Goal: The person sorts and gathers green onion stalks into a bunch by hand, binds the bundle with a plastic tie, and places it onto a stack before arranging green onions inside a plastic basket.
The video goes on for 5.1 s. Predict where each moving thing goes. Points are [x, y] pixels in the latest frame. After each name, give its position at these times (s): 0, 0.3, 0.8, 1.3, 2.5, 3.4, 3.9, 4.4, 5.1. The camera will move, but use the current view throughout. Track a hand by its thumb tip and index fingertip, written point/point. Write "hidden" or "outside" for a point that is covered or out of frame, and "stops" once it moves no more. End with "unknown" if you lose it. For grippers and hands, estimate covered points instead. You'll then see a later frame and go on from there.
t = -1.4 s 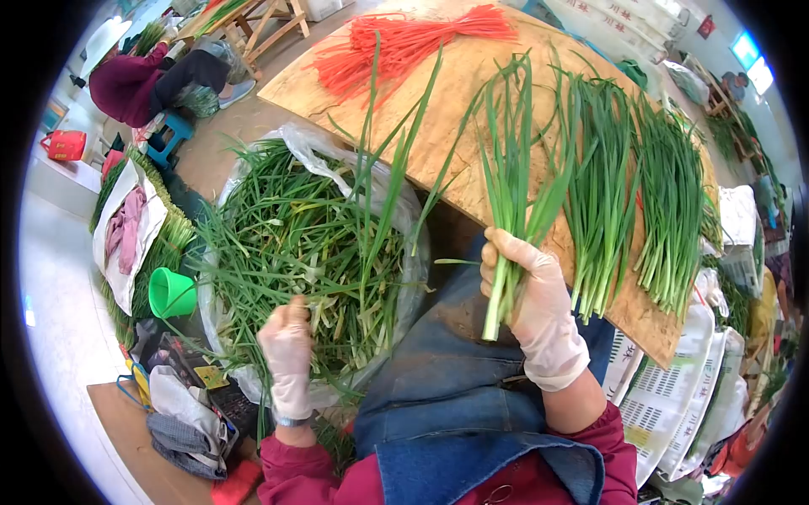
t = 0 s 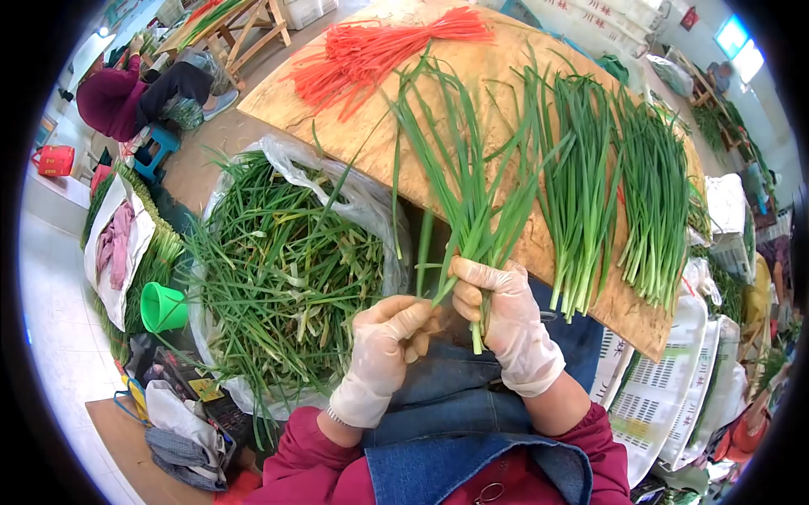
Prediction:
small handful of green onions: [483, 221] [508, 213] [576, 197] [642, 213] hidden hidden hidden hidden hidden
thick bunch of cleaned green onions: [580, 189] [580, 189] [580, 189] [580, 189] [584, 186] [579, 190] [575, 258] [724, 145] [667, 111]
left hand: [421, 307]/[430, 309] [277, 320]/[299, 329] [393, 207]/[345, 177] [380, 234]/[362, 210] [562, 279]/[547, 258] [541, 285]/[538, 255] [485, 381]/[497, 315] [605, 313]/[588, 142] [621, 196]/[630, 138]
right hand: [462, 262]/[456, 249] [493, 244]/[486, 235] [567, 224]/[550, 219] [631, 239]/[624, 236] [593, 231]/[585, 247] [554, 292]/[541, 286] [590, 253]/[547, 236] [696, 165]/[693, 134] [628, 177]/[647, 142]

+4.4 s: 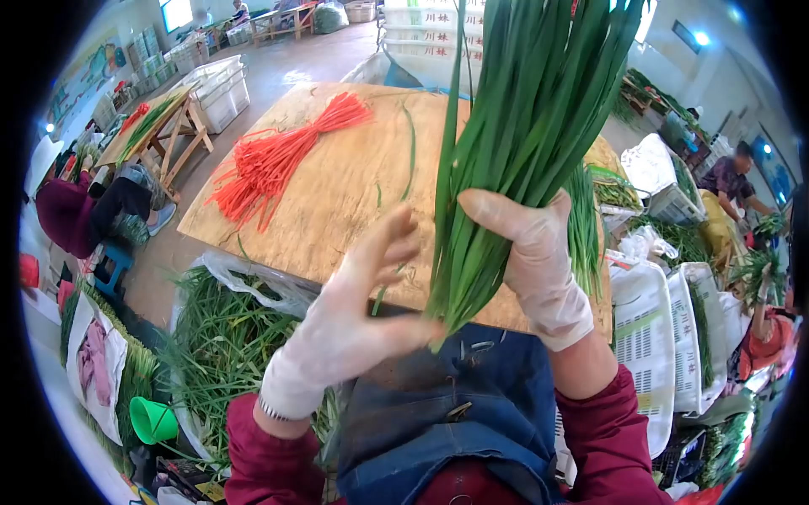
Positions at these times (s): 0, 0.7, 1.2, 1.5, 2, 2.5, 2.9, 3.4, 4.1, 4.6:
thick bunch of cleaned green onions: [512, 151] [504, 133] [567, 142] [625, 154] [588, 202] [572, 207] [565, 201] [551, 204] [542, 199] [542, 199]
long loose green leaf: [412, 151] [412, 151] [412, 151] [412, 151] [412, 151] [412, 151] [412, 151] [394, 154] hidden hidden
left hand: [437, 330]/[397, 211] [476, 227]/[473, 175] [509, 239]/[519, 178] [620, 180]/[596, 142] [550, 210]/[540, 212] [534, 221]/[517, 224] [533, 222]/[517, 217] [384, 216]/[375, 203] [376, 303]/[372, 302] [198, 376]/[194, 388]
right hand: [469, 192]/[472, 164] [461, 214]/[486, 172] [508, 197]/[522, 175] [615, 134]/[604, 143] [579, 182]/[576, 188] [574, 180]/[588, 195] [571, 184]/[589, 177] [555, 195]/[576, 186] [592, 181]/[596, 172] [520, 324]/[516, 299]

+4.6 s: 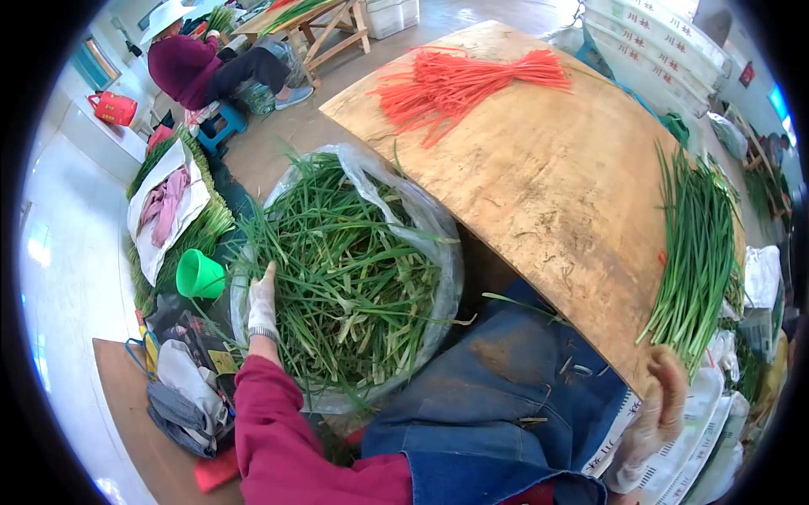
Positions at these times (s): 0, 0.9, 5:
left hand: [276, 262]/[264, 270] [266, 286]/[262, 276] unknown
right hand: [657, 384]/[665, 358] [616, 374]/[616, 358] unknown

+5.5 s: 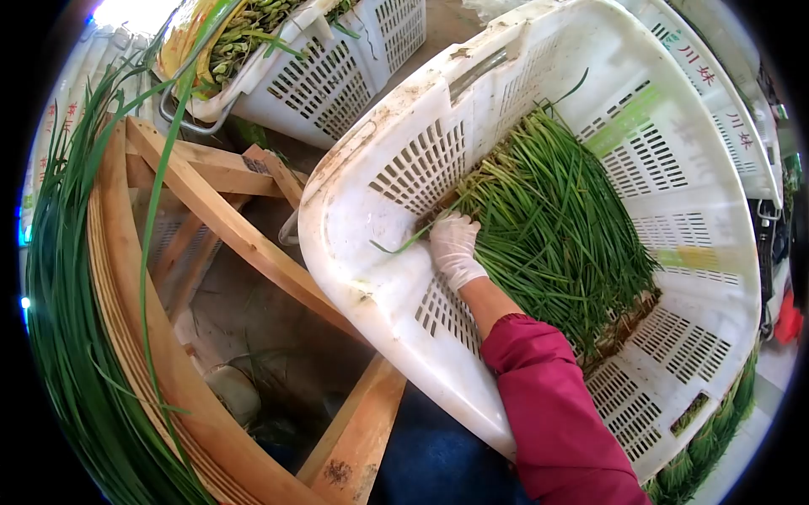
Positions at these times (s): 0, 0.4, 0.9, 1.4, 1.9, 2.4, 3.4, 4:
large bunch of untrimmed green onions: [535, 295] [584, 360] [661, 493] hidden hidden outside hidden hidden

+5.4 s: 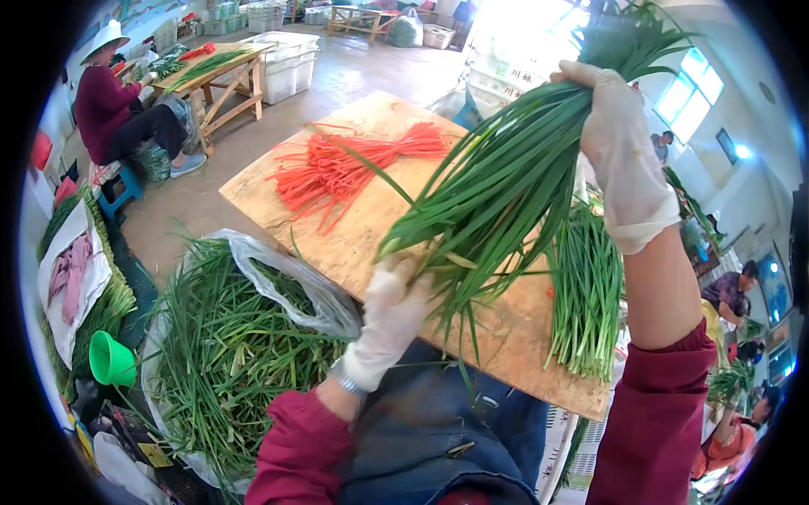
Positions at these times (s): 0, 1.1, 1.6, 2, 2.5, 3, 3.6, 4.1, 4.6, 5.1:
large bunch of untrimmed green onions: [512, 164] [429, 286] [411, 290] [409, 287] [406, 292] [405, 288] [422, 280] stops
small handful of green onions: hidden hidden hidden hidden hidden hidden [453, 378] [474, 361] [486, 359] [458, 349]
left hand: [425, 275]/[419, 260] [324, 407]/[330, 387] [328, 408]/[335, 402] [193, 419]/[189, 396] [383, 374]/[380, 359] [312, 425]/[299, 401] [425, 393]/[427, 401] [416, 385]/[419, 397] [248, 410]/[235, 400] [389, 398]/[389, 402]
right hand: [566, 61]/[558, 70] [507, 229]/[498, 233] [498, 231]/[487, 235] [504, 230]/[496, 235] [500, 234]/[504, 240] [501, 225]/[496, 231] [448, 395]/[445, 404] [476, 390]/[466, 392] [477, 386]/[462, 384] [423, 376]/[420, 382]

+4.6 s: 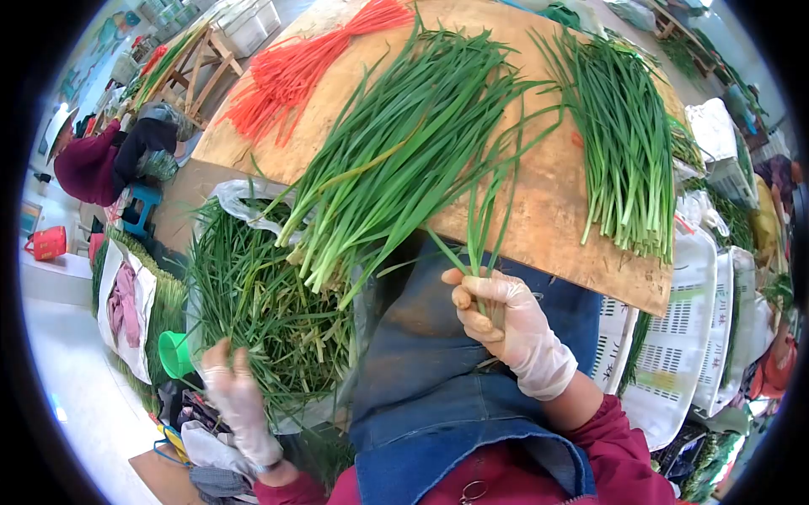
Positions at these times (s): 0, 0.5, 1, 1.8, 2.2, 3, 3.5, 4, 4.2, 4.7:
small handful of green onions: [480, 240] [438, 231] [433, 238] [435, 229] [438, 229] [426, 223] [419, 222] [419, 225] [419, 222] [407, 225]
left hand: [241, 351]/[228, 345] [360, 310]/[366, 314] [368, 333]/[363, 321] [335, 279]/[324, 277] [244, 333]/[252, 330] [336, 269]/[328, 268] [331, 282]/[325, 279] [364, 272]/[353, 269] [343, 264]/[341, 258] [315, 314]/[324, 311]
right hand: [472, 280]/[454, 279] [395, 275]/[399, 282] [396, 286]/[404, 290] [399, 266]/[397, 268] [409, 266]/[403, 274] [391, 265]/[395, 264] [379, 261]/[393, 260] [395, 264]/[394, 263] [394, 260]/[392, 258] [376, 257]/[386, 258]

